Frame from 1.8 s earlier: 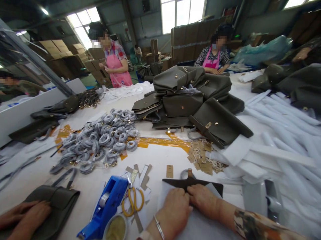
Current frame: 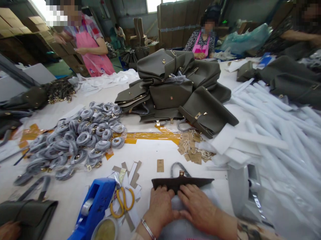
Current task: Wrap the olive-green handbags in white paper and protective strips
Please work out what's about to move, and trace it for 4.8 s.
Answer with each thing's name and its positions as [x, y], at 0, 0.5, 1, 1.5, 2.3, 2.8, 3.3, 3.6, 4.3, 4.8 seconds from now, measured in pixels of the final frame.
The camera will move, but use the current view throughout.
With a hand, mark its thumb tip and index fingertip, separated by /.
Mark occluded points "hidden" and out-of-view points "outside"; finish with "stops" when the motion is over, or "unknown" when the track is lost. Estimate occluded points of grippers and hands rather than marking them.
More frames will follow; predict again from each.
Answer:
olive-green handbag: [183, 209] [182, 210] [185, 212] [185, 215] [186, 217] [189, 225] [189, 223] [190, 226] [189, 224] [188, 223]
white paper sheet: [183, 216] [183, 216] [187, 217] [185, 219] [187, 221] [193, 231] [188, 236] [186, 239] outside outside
left hand: [184, 216]/[173, 198] [179, 212]/[169, 194] [180, 208]/[168, 193] [180, 210]/[176, 193] outside/[181, 193] outside/[181, 195] outside/[181, 214] [178, 238]/[175, 230] outside/[190, 211] [195, 239]/[191, 208]
right hand: [181, 211]/[178, 194] [190, 204]/[191, 197] [208, 200]/[202, 190] [192, 203]/[188, 191] [196, 222]/[189, 195] [184, 195]/[182, 195] [193, 227]/[184, 217] [194, 228]/[185, 218] [193, 234]/[184, 224] [195, 228]/[193, 230]

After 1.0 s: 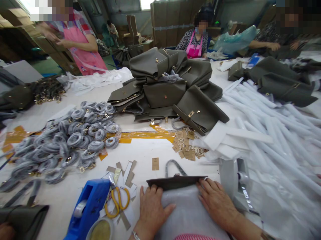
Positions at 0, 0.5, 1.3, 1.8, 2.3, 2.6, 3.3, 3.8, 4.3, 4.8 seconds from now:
olive-green handbag: [180, 208] [179, 211] [180, 212] [183, 219] [183, 218] [184, 221] [183, 219] [183, 218] [182, 218] [182, 216]
white paper sheet: [182, 212] [179, 214] [182, 216] [186, 225] [182, 231] [180, 233] [185, 235] stops
left hand: [174, 204]/[163, 191] [174, 206]/[170, 190] [194, 238]/[175, 190] [192, 238]/[175, 192] [186, 239]/[175, 210] [172, 233]/[170, 226] [191, 235]/[184, 207] [189, 232]/[185, 204] [184, 231]/[185, 205] [187, 231]/[184, 205]
right hand: [202, 195]/[196, 185] [186, 198]/[182, 188] [190, 216]/[183, 191] [178, 192]/[176, 192] [186, 221]/[178, 213] [187, 222]/[179, 214] [187, 228]/[179, 219] [189, 222]/[187, 225] unknown

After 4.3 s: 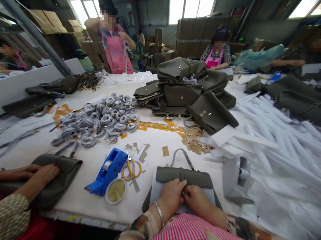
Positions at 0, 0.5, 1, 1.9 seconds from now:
olive-green handbag: [183, 191] [182, 190] [182, 192] [183, 197]
left hand: [183, 200]/[186, 182] [186, 200]/[186, 182] [186, 205]/[185, 184] [156, 218]/[169, 204]

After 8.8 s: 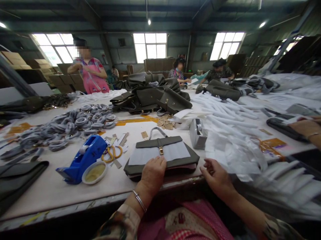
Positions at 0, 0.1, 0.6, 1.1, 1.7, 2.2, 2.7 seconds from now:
left hand: [163, 166]/[166, 162] [163, 166]/[166, 162] [163, 167]/[167, 162] [165, 168]/[166, 163] [158, 173]/[159, 160] [172, 169]/[173, 163] [164, 166]/[172, 158]
right hand: [198, 167]/[200, 160] [197, 168]/[196, 157] [191, 161]/[186, 162] [186, 167]/[178, 161] [188, 167]/[176, 161] [190, 168]/[186, 157] unknown

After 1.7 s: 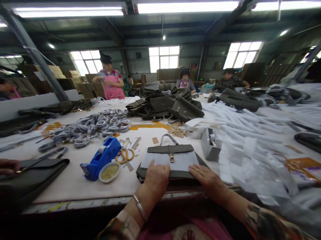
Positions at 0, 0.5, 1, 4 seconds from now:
left hand: [168, 180]/[170, 168] [182, 178]/[183, 172] [174, 174]/[182, 167] [176, 173]/[183, 166]
right hand: [199, 178]/[186, 171] [201, 180]/[196, 167] unknown

